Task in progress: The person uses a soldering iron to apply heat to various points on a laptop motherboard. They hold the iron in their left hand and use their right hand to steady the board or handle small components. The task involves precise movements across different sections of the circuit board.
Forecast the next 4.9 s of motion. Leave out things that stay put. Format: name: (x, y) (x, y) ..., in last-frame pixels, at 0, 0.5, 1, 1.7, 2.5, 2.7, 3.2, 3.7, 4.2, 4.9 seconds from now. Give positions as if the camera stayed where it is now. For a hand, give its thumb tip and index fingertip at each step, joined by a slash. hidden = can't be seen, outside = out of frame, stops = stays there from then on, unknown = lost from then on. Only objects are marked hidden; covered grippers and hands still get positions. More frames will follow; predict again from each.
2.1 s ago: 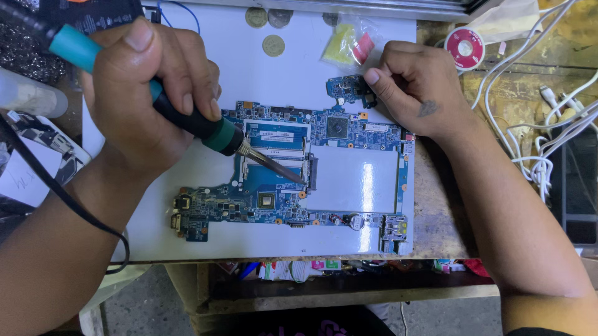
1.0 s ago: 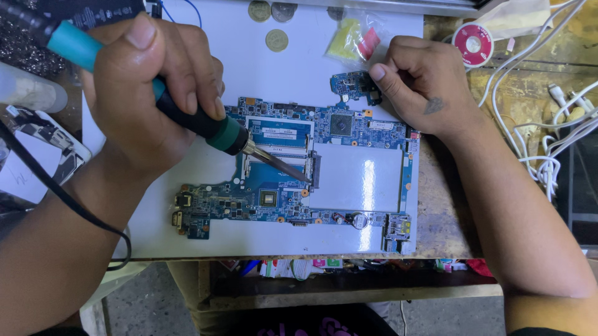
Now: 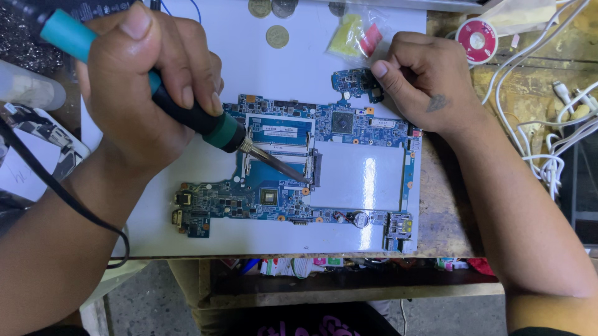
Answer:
teal and black soldering iron: (197, 117) (197, 117) (198, 117) (197, 118) (195, 116) (196, 119) (196, 117) (191, 102) (196, 101) (197, 35)
left hand: (138, 25)/(170, 105) (137, 28)/(171, 106) (137, 28)/(171, 106) (136, 27)/(172, 107) (131, 25)/(165, 106) (132, 28)/(167, 107) (128, 20)/(165, 101) (131, 15)/(162, 89) (123, 16)/(164, 84) outside/(168, 59)
right hand: (376, 65)/(406, 82) (376, 66)/(405, 80) (375, 66)/(406, 83) (377, 66)/(407, 82) (377, 65)/(407, 82) (378, 59)/(404, 80) (375, 62)/(404, 80) (376, 61)/(404, 79) (378, 56)/(399, 77) (397, 46)/(393, 63)

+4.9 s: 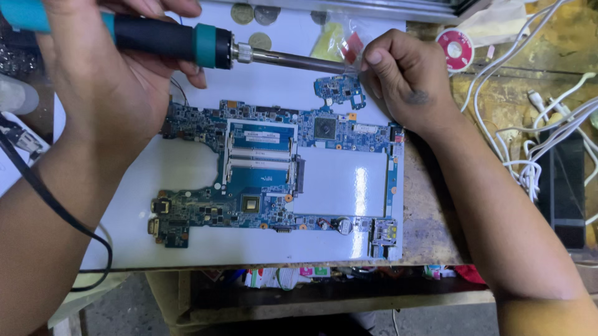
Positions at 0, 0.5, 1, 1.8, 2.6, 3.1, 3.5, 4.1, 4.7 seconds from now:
teal and black soldering iron: (170, 40) (167, 58) (226, 131) (254, 185) (251, 182) (242, 154) (230, 122) (232, 132) (237, 130)
left hand: (84, 2)/(142, 65) outside/(139, 54) (185, 129)/(199, 119) (258, 226)/(248, 200) (257, 208)/(244, 194) (232, 138)/(223, 155) (204, 66)/(217, 107) (204, 81)/(208, 122) (213, 87)/(214, 123)
right hand: (369, 52)/(367, 69) (361, 55)/(368, 66) (355, 57)/(369, 75) (353, 60)/(370, 78) (349, 62)/(368, 79) (348, 62)/(368, 79) (350, 60)/(369, 79) stops

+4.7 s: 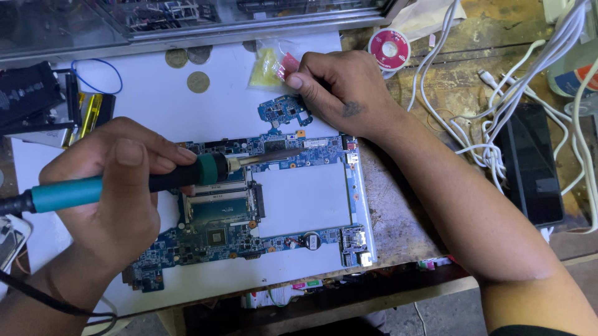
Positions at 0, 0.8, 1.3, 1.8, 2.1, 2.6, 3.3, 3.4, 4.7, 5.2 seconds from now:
teal and black soldering iron: (176, 175) (179, 175) (181, 177) (184, 182) (183, 183) (186, 184) (195, 184) (196, 185) (231, 240) (232, 242)
left hand: (132, 145)/(156, 172) (136, 146)/(162, 169) (144, 152)/(164, 172) (150, 157)/(167, 180) (145, 156)/(164, 178) (154, 158)/(167, 178) (162, 162)/(175, 182) (165, 163)/(176, 183) (255, 275)/(227, 251) (257, 279)/(228, 253)

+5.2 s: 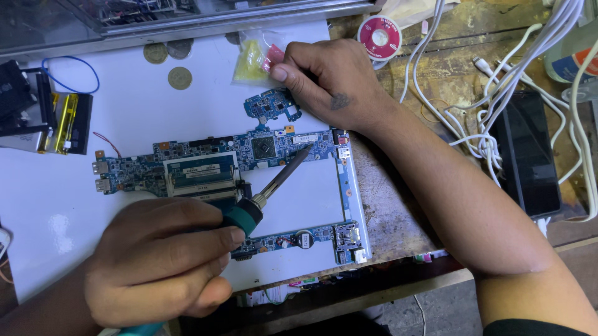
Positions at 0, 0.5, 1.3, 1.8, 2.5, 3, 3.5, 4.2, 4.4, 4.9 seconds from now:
teal and black soldering iron: (215, 246) (214, 246) (213, 247) (216, 244) (216, 242) (75, 175) (23, 118) (35, 125) (78, 156) (75, 174)
left hand: (242, 286)/(212, 258) (239, 283)/(209, 258) (239, 290)/(211, 259) (242, 282)/(208, 257) (240, 279)/(209, 256) (24, 170)/(46, 166) outside outside outside/(44, 139) outside/(45, 161)
right hand: (274, 70)/(306, 82) (274, 71)/(305, 82) (274, 71)/(307, 83) (275, 71)/(306, 82) (274, 70)/(306, 81) (277, 61)/(298, 78) (282, 73)/(326, 88) (293, 123)/(303, 88) (301, 146)/(307, 95) (296, 136)/(307, 91)

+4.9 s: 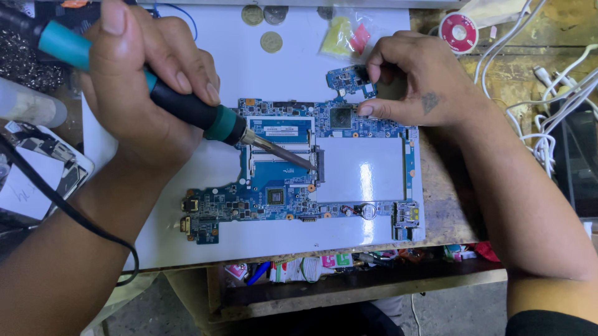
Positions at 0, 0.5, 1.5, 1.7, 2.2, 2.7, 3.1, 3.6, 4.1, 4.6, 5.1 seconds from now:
left hand: (111, 24)/(166, 95) (123, 24)/(171, 97) (132, 30)/(172, 104) (132, 28)/(173, 103) (133, 30)/(174, 99) (134, 34)/(174, 102) (135, 27)/(174, 103) stops

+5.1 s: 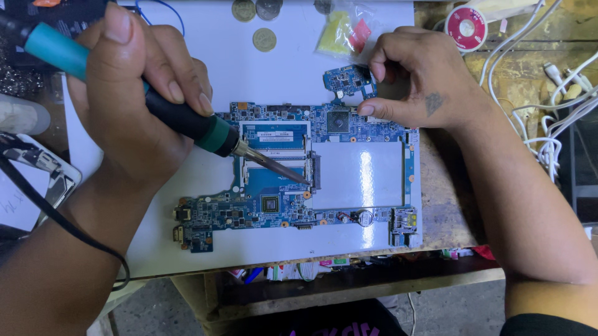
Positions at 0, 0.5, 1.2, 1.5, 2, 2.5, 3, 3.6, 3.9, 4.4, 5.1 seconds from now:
teal and black soldering iron: (187, 120) (187, 120) (185, 120) (185, 121) (181, 125) (179, 125) stops
left hand: (113, 25)/(159, 103) (112, 32)/(158, 102) (107, 31)/(158, 105) (107, 25)/(156, 106) (100, 30)/(151, 112) (96, 31)/(148, 111) (95, 33)/(144, 109) (89, 36)/(144, 109) (89, 32)/(148, 106) (86, 33)/(147, 107) (91, 37)/(149, 109)
right hand: (363, 117)/(390, 76) (360, 118)/(388, 76) (362, 116)/(387, 75) (360, 116)/(391, 78) (362, 102)/(390, 73) (363, 94)/(395, 76) (364, 97)/(394, 74) (362, 97)/(395, 75) (362, 97)/(392, 72) (361, 96)/(394, 75) (361, 80)/(393, 74)

